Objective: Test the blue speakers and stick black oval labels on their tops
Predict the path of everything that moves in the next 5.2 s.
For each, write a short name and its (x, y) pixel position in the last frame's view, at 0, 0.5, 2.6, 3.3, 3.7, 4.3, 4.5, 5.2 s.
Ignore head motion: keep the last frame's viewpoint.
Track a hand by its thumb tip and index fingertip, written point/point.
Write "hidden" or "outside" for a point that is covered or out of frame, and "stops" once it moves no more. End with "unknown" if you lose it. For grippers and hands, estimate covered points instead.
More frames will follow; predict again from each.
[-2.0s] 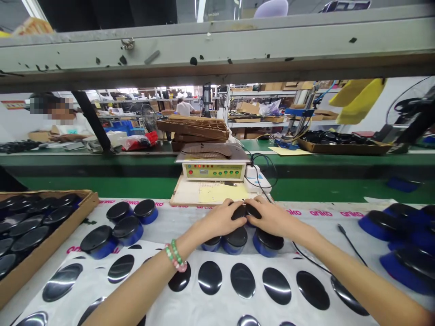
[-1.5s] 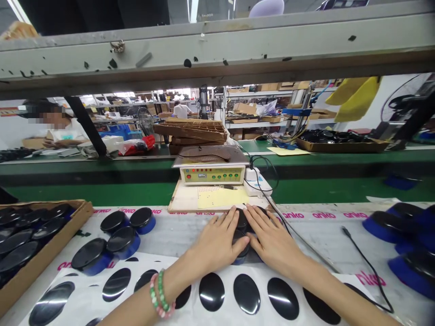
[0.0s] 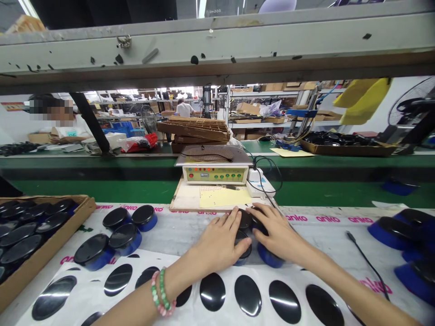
blue speaker with black top: (258, 222) (228, 221) outside (158, 322) (151, 319) (140, 315) stops
black oval label: hidden hidden outside (193, 323) (192, 322) (201, 318) (195, 319) (191, 318)
left hand: (251, 239)/(243, 212) (249, 233)/(239, 193) outside/(188, 288) outside/(184, 281) outside/(185, 280) outside/(181, 279) outside/(181, 280) outside/(182, 278)
right hand: (256, 226)/(246, 208) (242, 210)/(234, 197) (228, 312)/outside (203, 304)/(209, 323) (200, 304)/outside (212, 300)/(212, 315) (203, 302)/(207, 317) (199, 304)/(204, 324)

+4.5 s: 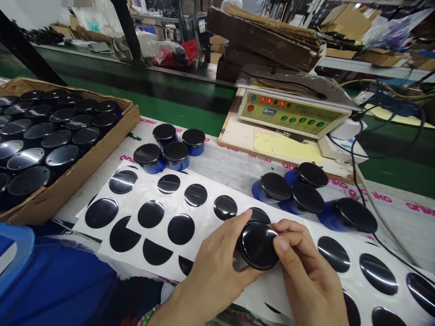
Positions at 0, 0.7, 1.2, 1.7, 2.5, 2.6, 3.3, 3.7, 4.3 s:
blue speaker with black top: (256, 246) (254, 245) (257, 245) (267, 252) (180, 85) stops
blue speaker with black top: (305, 200) (305, 200) (305, 200) (305, 200) (322, 205) (343, 203) (340, 187) (225, 159) (220, 157)
blue speaker with black top: (273, 189) (273, 189) (273, 189) (273, 189) (273, 189) (273, 187) (280, 188) (284, 189) (312, 192)
blue speaker with black top: (308, 176) (308, 176) (308, 176) (308, 176) (308, 176) (308, 176) (308, 176) (309, 176) (340, 180)
left hand: (261, 262)/(251, 212) (260, 258)/(250, 211) (258, 261)/(247, 208) (252, 265)/(280, 238) (271, 189)/(290, 165) (278, 207)/(301, 180) (295, 198)/(319, 154) (220, 164)/(222, 151) (323, 213)/(345, 182)
right hand: (277, 239)/(273, 249) (272, 239)/(276, 255) (272, 240)/(277, 257) (323, 235)/(344, 256) (311, 200)/(302, 190) (330, 194)/(322, 177) (324, 178)/(312, 161) (313, 185)/(298, 159) (330, 178)/(333, 170)

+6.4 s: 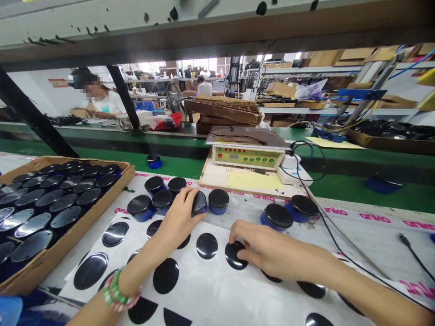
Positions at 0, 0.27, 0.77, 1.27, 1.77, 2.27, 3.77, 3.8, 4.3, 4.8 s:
blue speaker with black top: (197, 203) (198, 200) (200, 202) (255, 281) (246, 280) (244, 277) (197, 167) stops
blue speaker with black top: (218, 201) (218, 201) (218, 201) (218, 201) (218, 201) (218, 201) (218, 201) (201, 201) (236, 262) (252, 276)
black oval label: (236, 255) (233, 260) (267, 259) (262, 271) (256, 283) (256, 284) hidden hidden hidden hidden
left hand: (200, 211)/(200, 189) (203, 205)/(200, 185) (212, 207)/(206, 182) (264, 315)/(252, 244) (266, 316)/(237, 240) (265, 312)/(241, 244) (208, 181)/(207, 174) (208, 189)/(208, 180) (244, 271)/(249, 241) (271, 311)/(241, 234)
right hand: (241, 248)/(231, 241) (244, 271)/(226, 262) (278, 261)/(276, 267) unknown

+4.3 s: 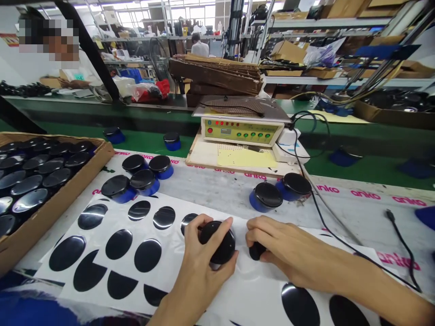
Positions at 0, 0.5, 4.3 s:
blue speaker with black top: (217, 242) (235, 255) (157, 134)
blue speaker with black top: (161, 167) (161, 167) (249, 261)
black oval label: (300, 304) (300, 304) (291, 282)
left hand: (226, 250)/(233, 222) (249, 287)/(225, 215) (260, 285)/(245, 231)
right hand: (271, 252)/(256, 252) (268, 249)/(275, 265) (298, 262)/(308, 284)

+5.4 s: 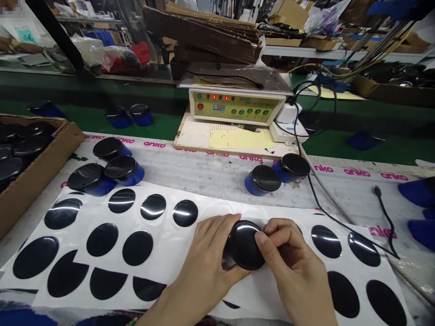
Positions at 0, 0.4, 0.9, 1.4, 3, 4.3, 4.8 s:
blue speaker with black top: (243, 244) (243, 245) (174, 131) (126, 106) stops
blue speaker with black top: (124, 170) (124, 170) (124, 170) (130, 168) (233, 237) stops
black oval label: (247, 244) (247, 243) (174, 129) hidden hidden hidden hidden
black oval label: hidden hidden (287, 231) (290, 234) hidden (238, 238) (235, 235)
left hand: (254, 261)/(242, 218) (249, 254)/(240, 214) (187, 150)/(190, 129) (150, 154)/(146, 143) (246, 260)/(223, 204) (249, 264)/(228, 207) (238, 263)/(250, 230)
right hand: (260, 231)/(268, 251) (257, 234)/(265, 247) (288, 237)/(292, 221) (291, 237)/(275, 220) unknown

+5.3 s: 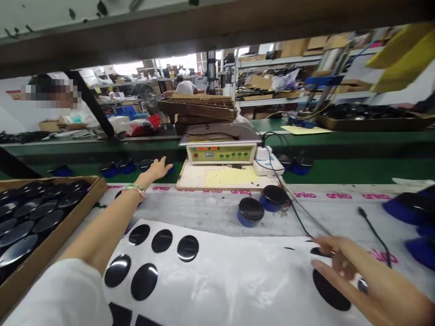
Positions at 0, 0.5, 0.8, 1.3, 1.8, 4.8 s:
blue speaker with black top: (250, 212) (244, 208) (233, 207) (257, 231) (261, 250) (219, 261)
left hand: (183, 159)/(179, 153) (251, 227)/(259, 197) (236, 221)/(241, 195) (244, 234)/(248, 208) (259, 264)/(260, 228) (227, 269)/(219, 236)
right hand: (313, 263)/(315, 242) (264, 199)/(257, 191) (263, 204)/(254, 194) (256, 247)/(243, 202) (258, 267)/(253, 219) (399, 209)/(430, 192)

